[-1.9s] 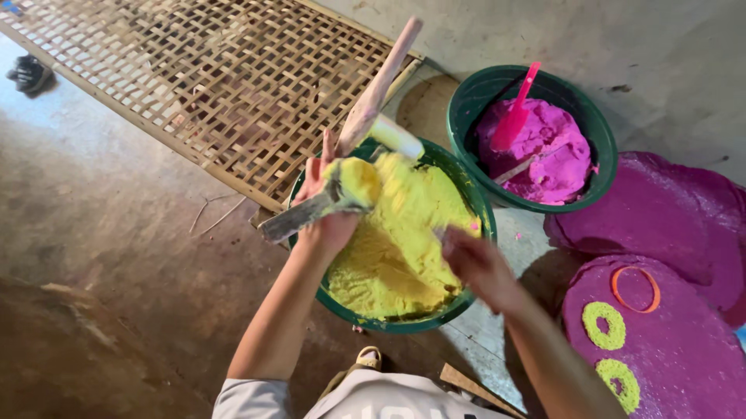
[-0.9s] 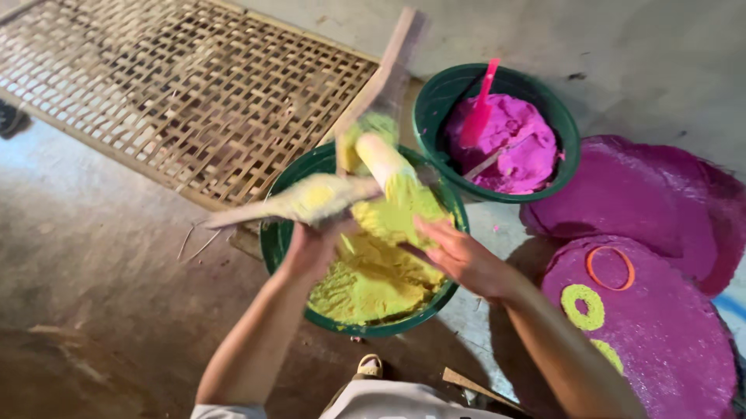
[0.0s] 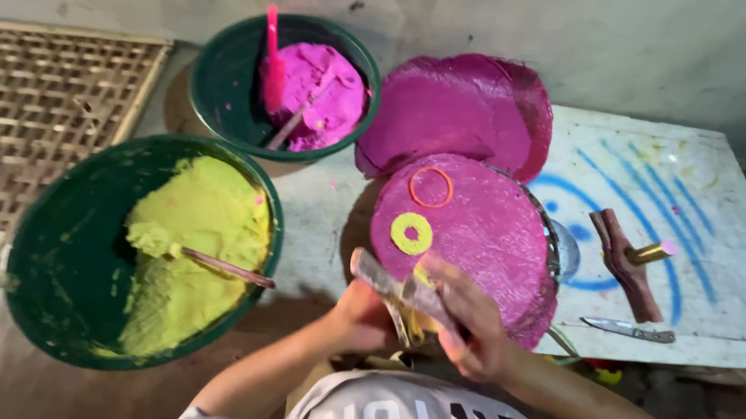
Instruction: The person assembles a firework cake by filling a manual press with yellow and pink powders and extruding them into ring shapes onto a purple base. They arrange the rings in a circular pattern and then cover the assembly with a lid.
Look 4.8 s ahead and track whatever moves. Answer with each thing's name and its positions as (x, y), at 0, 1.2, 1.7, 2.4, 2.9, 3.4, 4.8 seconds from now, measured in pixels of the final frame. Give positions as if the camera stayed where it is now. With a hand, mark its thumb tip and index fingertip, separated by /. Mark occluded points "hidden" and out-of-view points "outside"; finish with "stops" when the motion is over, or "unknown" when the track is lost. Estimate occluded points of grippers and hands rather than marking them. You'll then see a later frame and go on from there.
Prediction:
wooden hand press with brass barrel: (414, 305) (566, 242) (489, 242) (466, 198) (464, 189) (495, 212) (482, 156)
orange plastic ring: (430, 186) (436, 221) (444, 222) stops
left hand: (412, 346)/(430, 307) (444, 244)/(444, 237) (419, 153)/(465, 151) (382, 136)/(404, 146) (389, 125)/(407, 138) (423, 162)/(447, 156) (401, 88)/(428, 102)
right hand: (444, 330)/(446, 286) (558, 304)/(532, 278) (547, 277)/(496, 294) (503, 210)/(504, 249) (497, 203)/(500, 233) (552, 227)/(552, 264) (514, 162)/(520, 204)

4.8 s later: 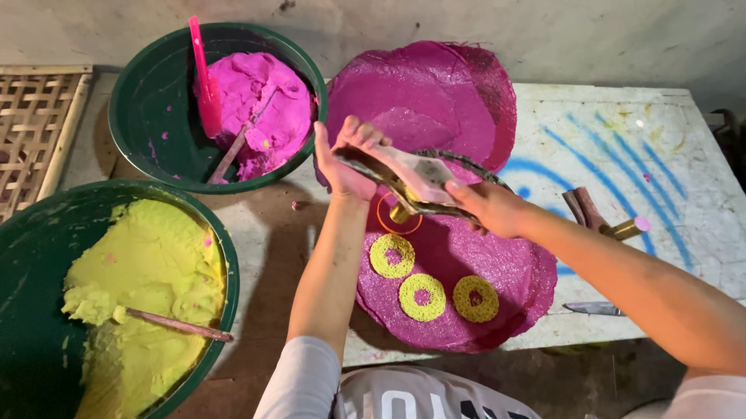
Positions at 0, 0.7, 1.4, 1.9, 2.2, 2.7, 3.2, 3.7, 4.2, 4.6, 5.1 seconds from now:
wooden hand press with brass barrel: (417, 184) (420, 174) (497, 189) (549, 243) (565, 255) (486, 345) outside outside outside outside outside
wooden spatula stick: (175, 324) (175, 324) (175, 324) (175, 324) (175, 324) (175, 324) (175, 324) (175, 324) (132, 290) (37, 323) outside
orange plastic ring: (399, 212) (399, 212) (396, 209) (394, 208) (419, 210) (453, 252) stops
left hand: (315, 124)/(347, 136) (328, 123)/(352, 140) (414, 211)/(378, 173) (406, 232)/(384, 184) (427, 245)/(406, 190) (465, 377)/(483, 323) outside outside outside outside outside
right hand: (452, 184)/(468, 223) (447, 184)/(460, 200) (542, 209)/(526, 237) (584, 282)/(537, 289) (602, 300)/(547, 297) (538, 407)/(540, 347) outside (197, 305)/(184, 291) (145, 305)/(131, 290) (34, 329)/(40, 320) outside

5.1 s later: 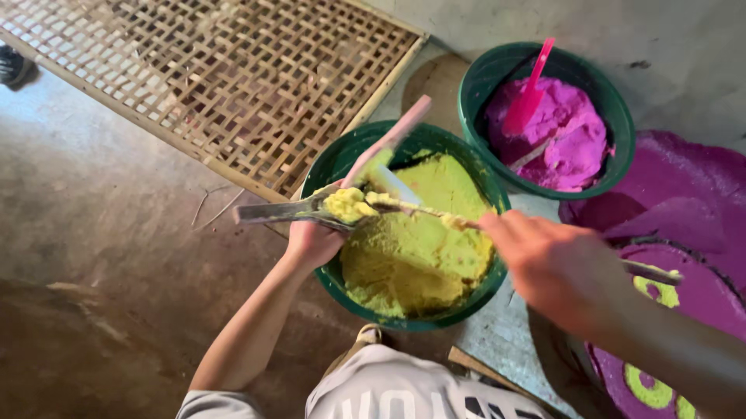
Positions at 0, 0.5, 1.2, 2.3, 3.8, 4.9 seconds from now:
wooden hand press with brass barrel: (347, 196) (386, 209) (347, 168) (358, 209) (356, 166) outside
wooden spatula stick: (501, 229) (489, 226) (437, 239) (538, 240) (412, 228) (426, 275)
left hand: (362, 223)/(353, 183) (398, 226)/(400, 186) (361, 189)/(353, 156) (334, 188)/(355, 182) (364, 173)/(347, 134) outside
right hand: (497, 252)/(475, 234) (437, 237)/(434, 227) (444, 261)/(432, 236) (503, 256)/(477, 242) (423, 248)/(411, 217) outside

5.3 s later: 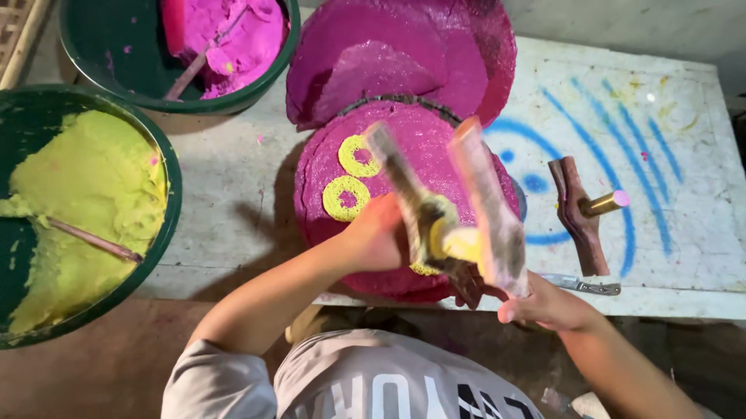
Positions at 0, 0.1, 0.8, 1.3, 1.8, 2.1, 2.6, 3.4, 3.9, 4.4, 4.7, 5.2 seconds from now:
wooden hand press with brass barrel: (457, 239) (476, 225) (549, 201) (434, 229) (461, 178) (432, 173) (437, 165) (514, 196) (592, 228) (545, 236) (514, 207) (485, 195)
orange plastic ring: (413, 209) (413, 209) (411, 204) (406, 192) (406, 192) (406, 192) (406, 192) (412, 191) (461, 192) (462, 211) stops
left hand: (429, 247)/(438, 214) (429, 220)/(426, 169) (394, 214)/(393, 213) (344, 146)/(404, 120) (370, 121)/(382, 98) (340, 111)/(360, 107) (355, 106)/(372, 110) (432, 182)/(416, 134) (462, 222)/(458, 158) (503, 162)/(499, 133) (432, 109)/(462, 125) (412, 123)/(424, 133)
right hand: (501, 312)/(472, 252) (502, 302)/(491, 253) (539, 272)/(512, 229) (498, 251)/(448, 280) (516, 185)/(494, 209) (481, 181)/(477, 200) (478, 173)/(482, 208) (578, 210)/(523, 227) (646, 272)/(547, 261) (605, 272)/(534, 280) (560, 219)/(542, 266) (521, 203)/(528, 249)

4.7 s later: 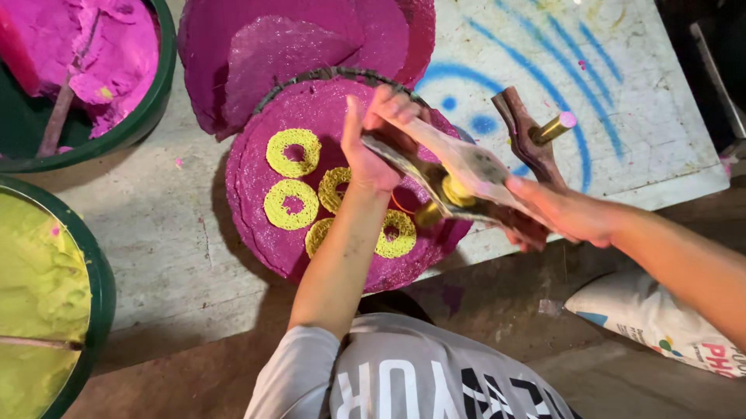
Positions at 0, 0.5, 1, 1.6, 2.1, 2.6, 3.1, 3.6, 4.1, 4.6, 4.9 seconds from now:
wooden hand press with brass barrel: (464, 182) (431, 172) (417, 162) (511, 135) (573, 145) (512, 146) (390, 125) (391, 120) (401, 130) (538, 121) (572, 151)
orange plastic ring: (410, 193) (410, 193) (410, 193) (410, 193) (415, 163) (384, 154) (375, 155) (375, 155) (375, 155) (379, 154) (365, 125)
left hand: (343, 93)/(382, 104) (329, 109)/(347, 117) (311, 88)/(330, 104) (423, 161)/(402, 126) (422, 193)/(397, 140) (387, 180)/(380, 158) (258, 73)/(306, 83) (284, 78)/(314, 93) (291, 87)/(323, 100) (387, 186)/(369, 113) (375, 161)/(349, 98)
right hand: (515, 180)/(507, 230) (470, 173)/(490, 216) (453, 172)/(466, 201) (559, 160)/(536, 187) (629, 191)/(558, 202) (569, 182)/(516, 192) (433, 125)/(452, 164) (427, 121)/(442, 141) (439, 127)/(455, 150) (574, 158)/(520, 178) (597, 196)/(538, 203)

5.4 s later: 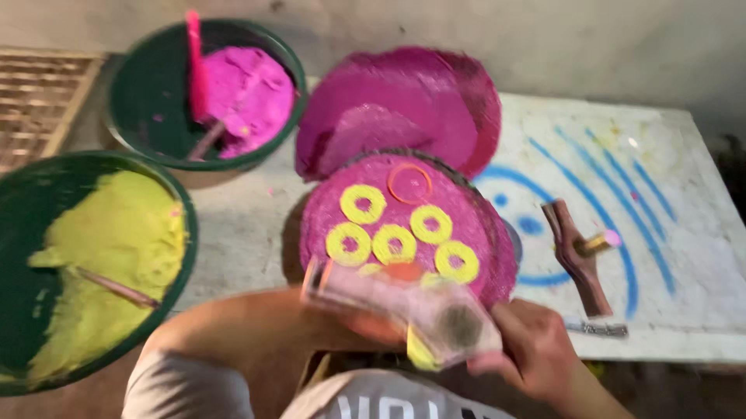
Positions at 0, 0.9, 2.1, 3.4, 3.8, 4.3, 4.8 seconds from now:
wooden hand press with brass barrel: (434, 324) outside outside outside outside outside outside
wooden spatula stick: (114, 286) (114, 286) (48, 254) (19, 224) outside outside (44, 269)
left hand: (448, 314)/(470, 305) outside/(68, 411) outside outside outside outside outside
right hand: (473, 372)/(488, 329) (186, 392)/(209, 361) (33, 255)/(31, 251) (15, 238)/outside outside outside (40, 275)/(14, 256)

